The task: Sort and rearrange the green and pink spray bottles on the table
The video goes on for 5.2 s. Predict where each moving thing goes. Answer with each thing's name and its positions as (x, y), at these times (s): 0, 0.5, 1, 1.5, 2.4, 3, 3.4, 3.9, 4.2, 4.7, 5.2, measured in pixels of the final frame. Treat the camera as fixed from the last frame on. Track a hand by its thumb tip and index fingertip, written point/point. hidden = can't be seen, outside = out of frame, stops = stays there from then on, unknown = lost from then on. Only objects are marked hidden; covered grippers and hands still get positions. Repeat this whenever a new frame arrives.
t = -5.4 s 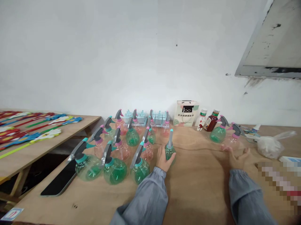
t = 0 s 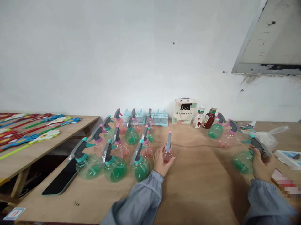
pink spray bottle: (167, 154) (167, 154) (174, 158) (179, 161) (181, 154) (180, 152) (181, 153) (181, 153) (181, 153) (181, 152) (184, 152)
green spray bottle: (141, 167) (141, 167) (141, 167) (141, 167) (160, 155) stops
left hand: (171, 157)/(165, 146) (172, 157)/(165, 146) (177, 164)/(170, 147) (169, 180)/(169, 172) (161, 156)/(158, 145) (160, 159)/(158, 146) stops

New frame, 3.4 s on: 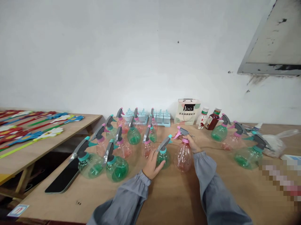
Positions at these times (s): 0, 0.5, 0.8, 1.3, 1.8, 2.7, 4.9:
pink spray bottle: (184, 156) (184, 156) (184, 155) (184, 155) (188, 154) (195, 173) hidden
left hand: (162, 160)/(160, 148) (162, 161)/(160, 149) (162, 160)/(160, 148) (162, 161)/(160, 149) (162, 160)/(159, 149) (182, 169)/(188, 173) (165, 163)/(157, 151)
right hand: (182, 137)/(177, 135) (181, 137)/(179, 136) (182, 137)/(180, 137) (183, 136)/(181, 136) (187, 136)/(184, 136) (204, 150)/(202, 144) unknown

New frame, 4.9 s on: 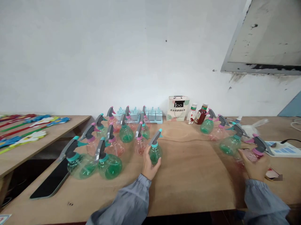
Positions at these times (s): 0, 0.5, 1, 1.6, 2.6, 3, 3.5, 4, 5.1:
green spray bottle: (155, 153) (155, 153) (161, 151) (171, 159) (169, 161) (168, 160) (168, 160) (188, 139) hidden
pink spray bottle: (140, 145) (140, 145) (140, 145) (143, 144) (144, 144) (144, 144) (144, 145) (144, 144) (147, 147)
left hand: (158, 157)/(150, 146) (156, 156)/(151, 145) (146, 150)/(135, 142) (148, 148)/(139, 137) (148, 148)/(139, 137) (148, 148)/(140, 137) (149, 149)/(140, 137) (149, 149)/(140, 137) (151, 151)/(144, 138)

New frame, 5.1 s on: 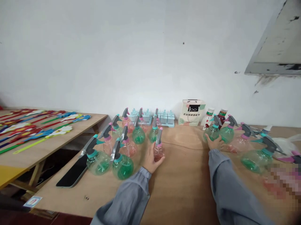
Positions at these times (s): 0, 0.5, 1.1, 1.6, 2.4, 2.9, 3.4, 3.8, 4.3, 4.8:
pink spray bottle: (158, 151) (168, 156) (175, 158) (179, 156) (181, 160) (181, 161) (180, 160) (181, 160) (211, 151) (226, 148)
green spray bottle: (154, 134) (154, 134) (154, 134) (152, 148) (154, 151) stops
left hand: (162, 156)/(155, 142) (172, 161)/(161, 146) (161, 134)/(149, 127) (158, 150)/(149, 141) (160, 154)/(152, 144) stops

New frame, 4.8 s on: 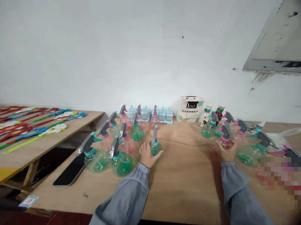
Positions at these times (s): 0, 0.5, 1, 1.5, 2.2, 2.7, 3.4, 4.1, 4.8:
green spray bottle: (155, 148) (154, 148) (167, 151) (180, 157) (185, 161) (184, 157) (180, 158) (183, 158) (180, 157)
pink spray bottle: (155, 122) (155, 122) (155, 122) (155, 122) (156, 128) (154, 147) stops
left hand: (160, 150)/(151, 141) (160, 150)/(151, 141) (171, 155)/(165, 143) (162, 131)/(155, 127) (161, 130)/(151, 126) (157, 151)/(149, 142) stops
right hand: (216, 139)/(225, 138) (216, 139)/(227, 141) (189, 147)/(193, 138) (181, 145)/(183, 135) (186, 137)/(177, 135) (182, 136)/(171, 135) (179, 132)/(171, 135) (181, 132)/(174, 136) (180, 132)/(172, 135)

